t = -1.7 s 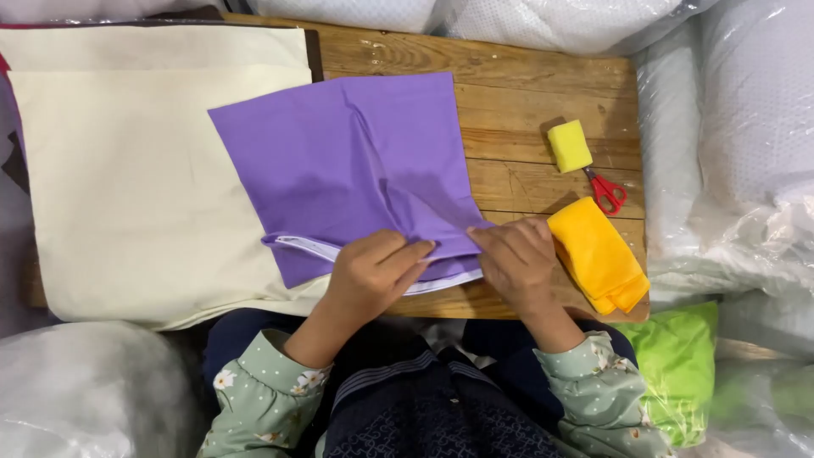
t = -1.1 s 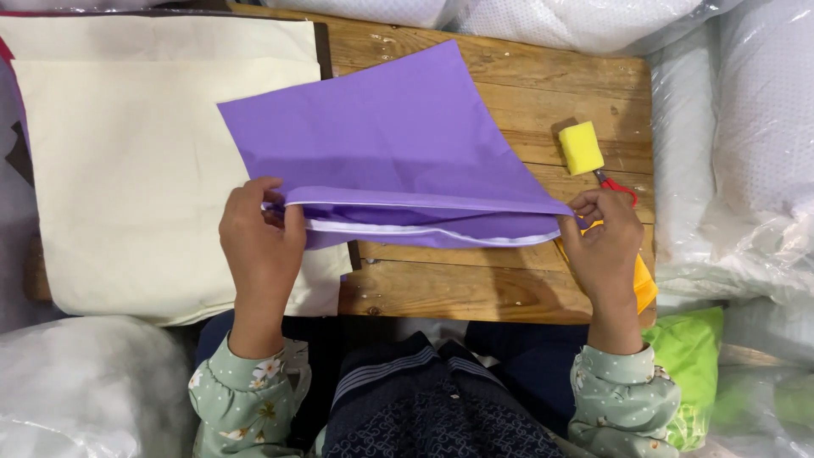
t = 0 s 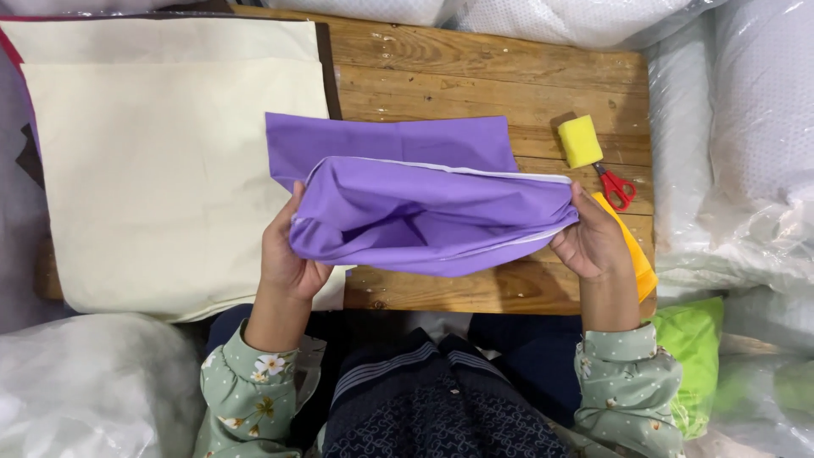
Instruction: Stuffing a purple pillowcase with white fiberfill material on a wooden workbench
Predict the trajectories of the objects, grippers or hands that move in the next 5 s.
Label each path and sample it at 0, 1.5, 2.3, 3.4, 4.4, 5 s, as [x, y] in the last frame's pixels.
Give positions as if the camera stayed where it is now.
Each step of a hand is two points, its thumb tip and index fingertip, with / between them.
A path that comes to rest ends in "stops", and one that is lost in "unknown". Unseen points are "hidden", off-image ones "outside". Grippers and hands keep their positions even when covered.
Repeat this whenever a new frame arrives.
purple pillowcase: [420, 200] [431, 220] [429, 242] [436, 253] [461, 257] [464, 258]
left hand: [298, 191]/[331, 177] [299, 179]/[327, 179] [308, 203]/[315, 201] [317, 231]/[321, 227] [343, 231]/[348, 203] [323, 246]/[336, 210]
right hand: [577, 191]/[557, 190] [510, 251]/[509, 217] [552, 196]/[535, 183] [573, 229]/[559, 217] [577, 229]/[567, 215] [583, 247]/[586, 232]

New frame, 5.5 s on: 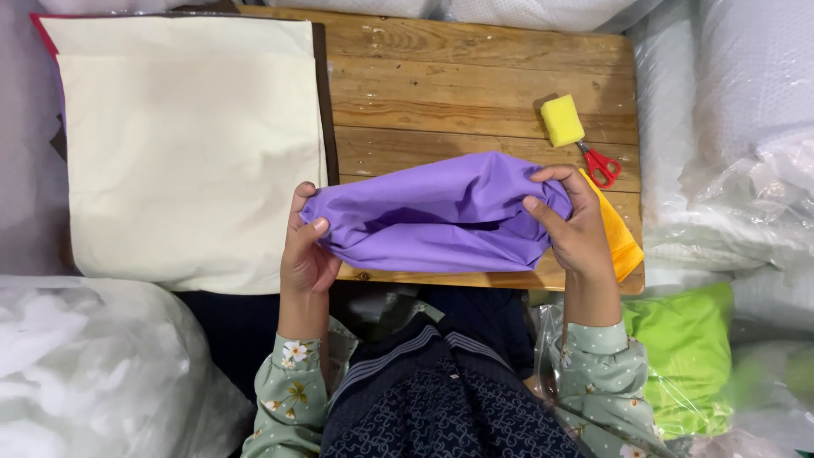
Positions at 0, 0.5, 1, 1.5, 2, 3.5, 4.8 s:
purple pillowcase: [435, 216] [445, 206] [424, 203] [431, 213] [424, 247] [453, 228] [452, 213]
left hand: [324, 219]/[311, 191] [306, 232]/[340, 137] [367, 215]/[340, 188] [370, 213]/[353, 176] [322, 215]/[318, 193] [353, 212]/[348, 195] [197, 361]/[166, 358]
right hand: [524, 200]/[536, 180] [582, 168]/[586, 134] [545, 194]/[545, 186] [512, 221]/[517, 186] [508, 243]/[507, 244] [552, 201]/[552, 183] [541, 167]/[542, 164]

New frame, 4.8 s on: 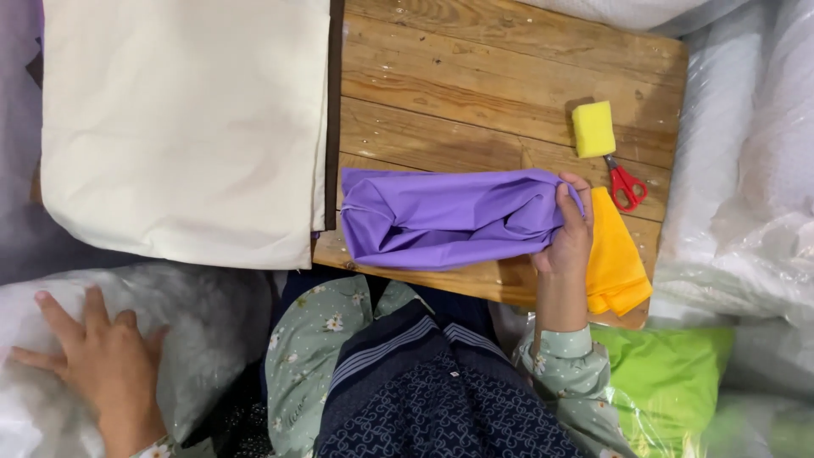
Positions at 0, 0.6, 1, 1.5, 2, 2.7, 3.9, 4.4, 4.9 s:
purple pillowcase: [455, 218] [448, 212] [445, 215] [437, 205] [433, 220] [422, 216] [408, 213] [405, 214] [430, 196]
left hand: [166, 329]/[133, 323] [198, 313]/[188, 297] [277, 266]/[264, 250] [340, 177]/[342, 183] [312, 201]/[315, 153] [343, 205]/[339, 166] [383, 266]/[403, 181] [321, 171]/[308, 183] [350, 181]/[329, 157]
right hand: [562, 185]/[564, 181] [548, 173]/[550, 168] [546, 185]/[553, 176] [541, 218]/[524, 221] [532, 234]/[544, 192] [508, 216]/[507, 208] [450, 262]/[457, 189] [489, 221]/[497, 218] [622, 208]/[560, 194]

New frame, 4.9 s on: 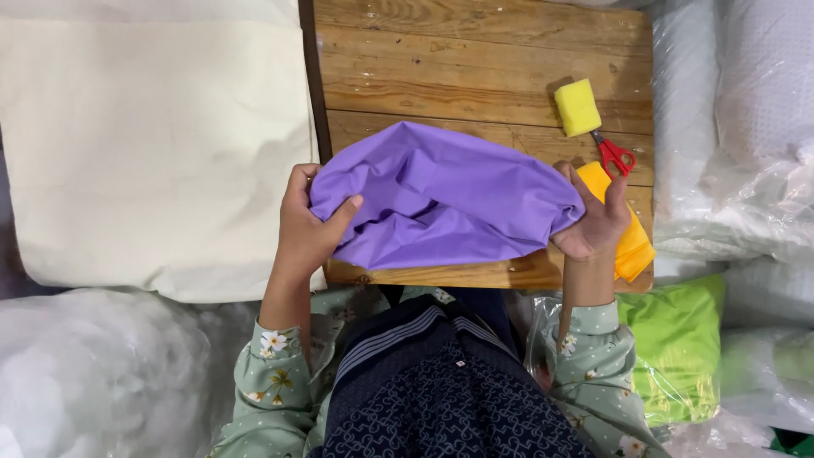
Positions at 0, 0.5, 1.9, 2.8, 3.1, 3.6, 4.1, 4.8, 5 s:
purple pillowcase: [439, 200] [438, 205] [451, 222] [445, 206] [448, 204] [442, 206] [430, 189] [437, 191] [438, 192]
left hand: [356, 197]/[330, 176] [337, 202]/[349, 212] [369, 246]/[379, 185] [382, 244]/[375, 162] [378, 244]/[377, 168] [429, 237]/[427, 201] [374, 242]/[385, 167] [427, 245]/[424, 196] [408, 261]/[412, 216]
right hand: [628, 183]/[564, 177] [547, 182]/[553, 162] [524, 253]/[533, 192] [492, 267]/[467, 181] [476, 263]/[456, 180] [463, 263]/[448, 206] [451, 253]/[460, 177] [431, 239]/[427, 190] [428, 241]/[413, 198]

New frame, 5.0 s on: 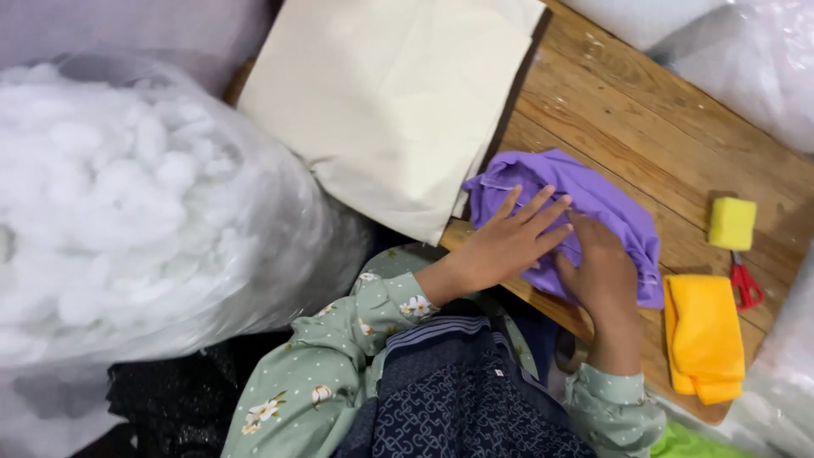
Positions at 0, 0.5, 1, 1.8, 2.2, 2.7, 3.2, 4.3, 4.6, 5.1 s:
purple pillowcase: [566, 226] [548, 224] [548, 224] [548, 224] [548, 224] [548, 224] [548, 224] [573, 241] [578, 227] [573, 229]
clump of white fiberfill: hidden hidden [143, 210] [364, 191] [653, 244] [571, 235] [567, 229] [584, 264] [587, 231] [585, 235]
left hand: [531, 262]/[565, 226] [168, 242]/outside [174, 251]/[24, 172] [359, 226]/[325, 212] [636, 275]/[721, 284] [542, 267]/[584, 217] [552, 262]/[579, 214] [556, 294]/[595, 245] [554, 219]/[579, 198] [576, 232]/[614, 214]
right hand: [559, 256]/[569, 214] [247, 271]/[192, 209] [159, 238]/[103, 218] [424, 255]/[436, 227] [600, 292]/[616, 278] [566, 252]/[585, 238] [567, 248]/[570, 239] [607, 291]/[602, 272] [612, 262]/[614, 232] [591, 254]/[592, 232]

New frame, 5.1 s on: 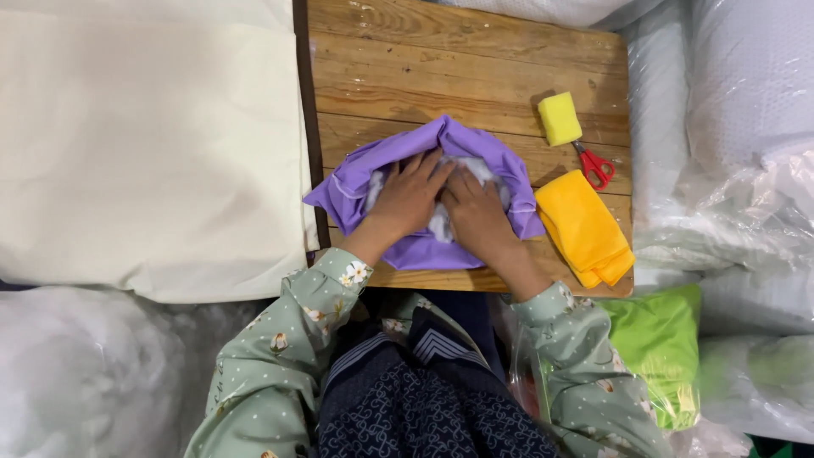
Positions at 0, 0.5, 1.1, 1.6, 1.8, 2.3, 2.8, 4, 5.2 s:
purple pillowcase: [430, 195] [435, 198] [431, 198] [405, 250] stops
clump of white fiberfill: [439, 197] [418, 205] [435, 206] [426, 211] [426, 211] [426, 211] [426, 211] hidden hidden
clump of white fiberfill: hidden hidden hidden hidden hidden hidden outside [350, 222] [432, 143]
left hand: [430, 199]/[452, 166] [411, 218]/[415, 182] [387, 221]/[400, 179] [315, 312]/[305, 273] [175, 398]/[116, 375] outside outside outside [416, 164]/[421, 126]
right hand: [453, 212]/[443, 191] [502, 203]/[501, 209] [494, 218]/[475, 199] [394, 255]/[376, 247] [228, 343]/[194, 343] outside outside [397, 178]/[397, 161] [438, 155]/[437, 110]

